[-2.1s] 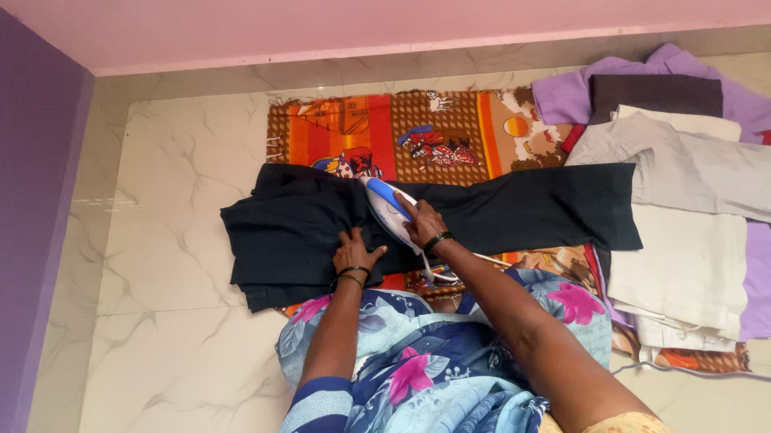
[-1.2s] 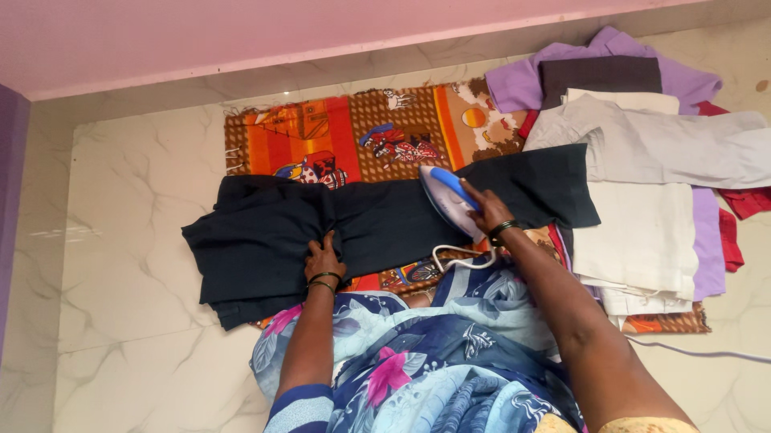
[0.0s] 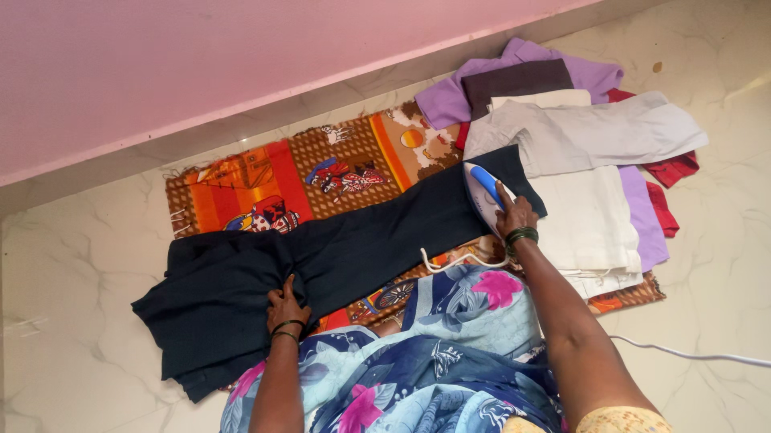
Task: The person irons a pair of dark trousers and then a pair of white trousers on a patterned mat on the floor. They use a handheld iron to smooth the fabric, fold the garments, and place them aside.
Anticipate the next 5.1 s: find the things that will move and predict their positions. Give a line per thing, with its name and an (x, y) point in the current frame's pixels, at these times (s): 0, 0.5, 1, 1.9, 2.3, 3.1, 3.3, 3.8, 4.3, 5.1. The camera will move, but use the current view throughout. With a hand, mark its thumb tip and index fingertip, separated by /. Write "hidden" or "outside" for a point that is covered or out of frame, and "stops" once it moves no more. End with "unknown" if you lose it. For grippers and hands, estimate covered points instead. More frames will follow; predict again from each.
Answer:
blue and white iron: (489, 198) (567, 215) (594, 232) (581, 239) stops
dark navy trousers: (343, 256) (343, 256) (335, 258) (330, 265) (327, 265) (327, 266) (327, 266) (325, 269) (323, 269) (326, 259)
left hand: (310, 308)/(289, 274) (310, 307)/(288, 275) (224, 310)/(193, 345) (192, 368)/(199, 392) (193, 364)/(193, 383) (193, 356)/(195, 367) (212, 345)/(174, 376) (207, 319)/(157, 367) (215, 313)/(166, 363) (404, 276)/(410, 249)
right hand: (498, 213)/(496, 182) (573, 218)/(601, 194) (551, 217)/(571, 197) (429, 258)/(427, 244) stops

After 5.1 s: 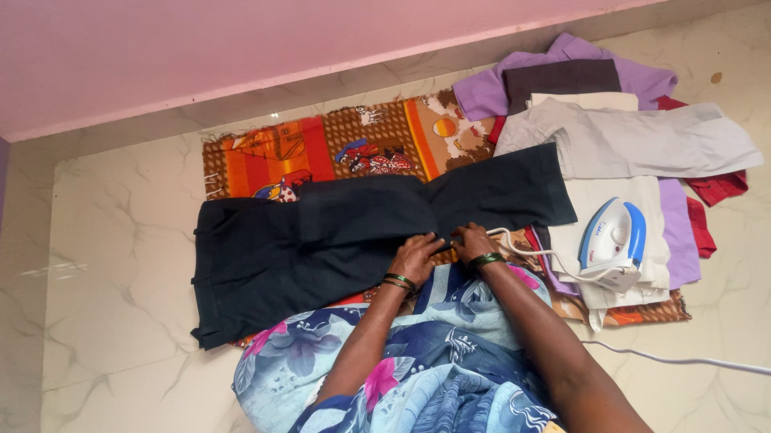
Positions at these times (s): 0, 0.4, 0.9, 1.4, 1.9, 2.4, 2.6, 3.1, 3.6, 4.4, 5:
dark navy trousers: (364, 235) (368, 233) (367, 235) (362, 243) (380, 242) (380, 244) (379, 246) stops
left hand: (432, 262)/(441, 236) (344, 265)/(337, 244) (293, 293)/(268, 286) (292, 292)/(267, 285) (240, 286)/(228, 297) (208, 322)/(215, 338) (207, 324)/(216, 338) (221, 326)/(231, 337) (217, 323)/(226, 333) (218, 307)/(225, 308) (191, 317)/(201, 334)
right hand: (453, 244)/(452, 234) (447, 248)/(447, 237) (368, 275)/(363, 264) (472, 173)/(483, 165) (538, 205)/(574, 205) (544, 185)/(556, 191) (546, 186)/(549, 194) (544, 187)/(547, 186) (536, 192)/(555, 201) (552, 217)/(555, 220) (558, 204)/(559, 214)

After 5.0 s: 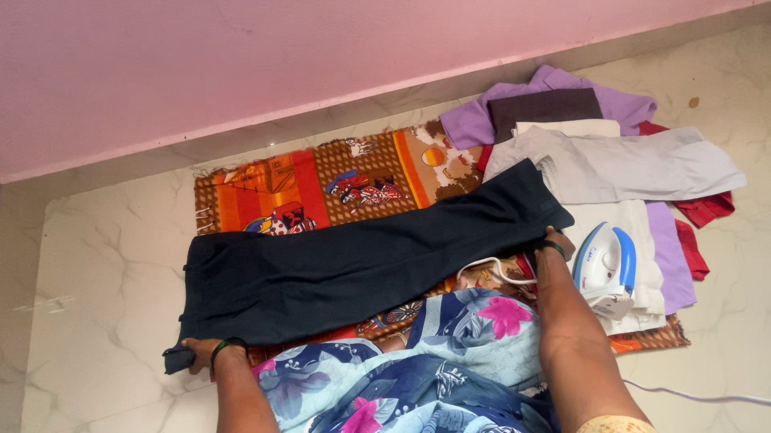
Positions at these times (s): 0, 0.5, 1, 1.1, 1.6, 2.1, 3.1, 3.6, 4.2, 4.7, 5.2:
dark navy trousers: (367, 267) (371, 266) (357, 256) (352, 258) (348, 210) (364, 264) (286, 277) (284, 282) (277, 290) (277, 290) (239, 287)
left hand: (185, 343)/(196, 360) (187, 322)/(205, 314) (107, 335)/(126, 317) (91, 326)/(113, 311) (37, 308)/(73, 296) (187, 348)/(201, 359) (180, 335)/(216, 322) (209, 336)/(180, 346) (385, 279)/(384, 267) (366, 278)/(370, 270) (193, 310)/(195, 280)
right hand: (549, 222)/(551, 232) (551, 223)/(552, 229) (614, 169)/(612, 176) (622, 162)/(619, 171) (616, 143)/(618, 153) (552, 236)/(560, 246) (276, 308)/(267, 272) (422, 281)/(419, 272) (405, 288)/(402, 284) (406, 283)/(403, 280) (412, 286)/(410, 280)

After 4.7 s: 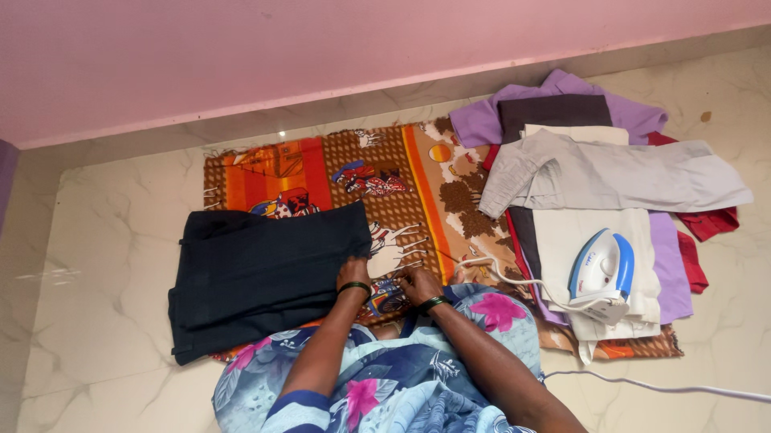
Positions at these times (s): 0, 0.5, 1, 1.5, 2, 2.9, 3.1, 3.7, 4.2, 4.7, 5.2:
dark navy trousers: (271, 277) (232, 272) (226, 277) (218, 287) (200, 276) (338, 309) (236, 290) (115, 392) (124, 383) (119, 323) (123, 304)
left hand: (361, 271)/(365, 264) (186, 290)/(190, 260) (224, 272)/(190, 269) (261, 285)/(224, 254) (158, 270)/(160, 230) (290, 296)/(305, 259) (156, 296)/(166, 251) (178, 412)/(159, 387) (190, 396)/(159, 386) (180, 322)/(162, 308) (204, 311)/(170, 292)
right hand: (400, 279)/(398, 276) (406, 283)/(405, 277) (407, 284)/(408, 278) (407, 285)/(408, 281) (375, 263)/(373, 248) (391, 245)/(397, 234) (422, 263)/(423, 259) (428, 268)/(433, 265) (433, 274)/(433, 269) (437, 286)/(440, 280) (437, 288)/(438, 285)

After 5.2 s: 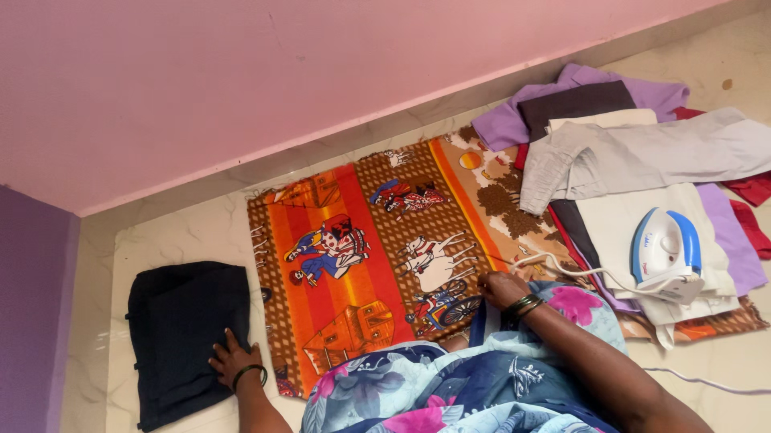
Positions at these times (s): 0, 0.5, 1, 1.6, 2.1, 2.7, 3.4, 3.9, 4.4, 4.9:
dark navy trousers: (189, 340) (215, 329) stops
white trousers with elastic cuffs: (647, 156) (647, 156) (647, 156) (647, 156) (647, 156) (705, 150) (515, 232) (505, 230) (510, 228) (500, 249)
left hand: (259, 339)/(226, 325) (292, 335)/(257, 321) (335, 316)/(320, 302) (403, 336)/(390, 323) (408, 337)/(390, 322) (406, 329)/(392, 318) (378, 306)/(362, 301) (379, 316)/(374, 287) (377, 285)/(374, 279) (343, 309)/(337, 311)
right hand: (482, 288)/(482, 285) (483, 283)/(481, 278) (493, 254)/(492, 250) (533, 227)/(540, 223) (522, 220)/(525, 209) (583, 149)/(591, 139) (478, 285)/(474, 273) (477, 286)/(472, 281) (469, 289)/(464, 255) (556, 240)/(546, 224)

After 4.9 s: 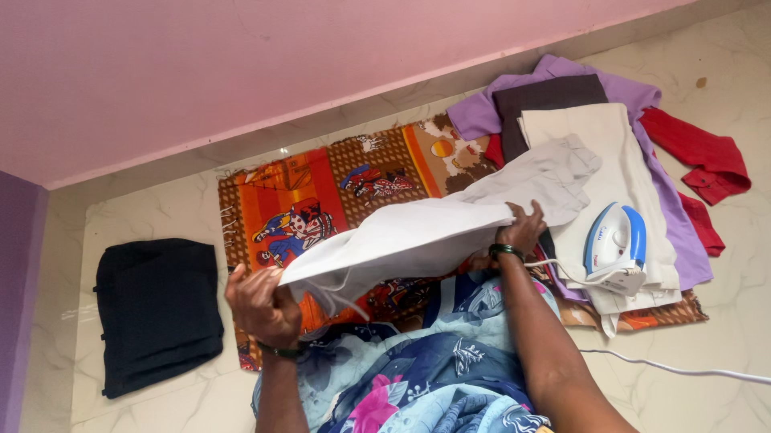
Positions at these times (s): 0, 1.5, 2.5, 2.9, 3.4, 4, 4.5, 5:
white trousers with elastic cuffs: (446, 226) (395, 238) (307, 314) (372, 163) (381, 84) (366, 204) (374, 207) (375, 227)
left hand: (282, 276)/(276, 277) (311, 301)/(297, 308) (128, 396)/(115, 324) (231, 107)/(228, 80) (148, 161)/(161, 136) (267, 287)/(267, 288) (281, 279)/(289, 288) (255, 292)/(254, 296)
right hand: (517, 222)/(508, 207) (452, 228)/(453, 224) (499, 201)/(495, 195) (558, 115)/(565, 102) (585, 123)/(594, 109) (511, 213)/(510, 213) (526, 201)/(529, 210) (561, 196)/(561, 202)

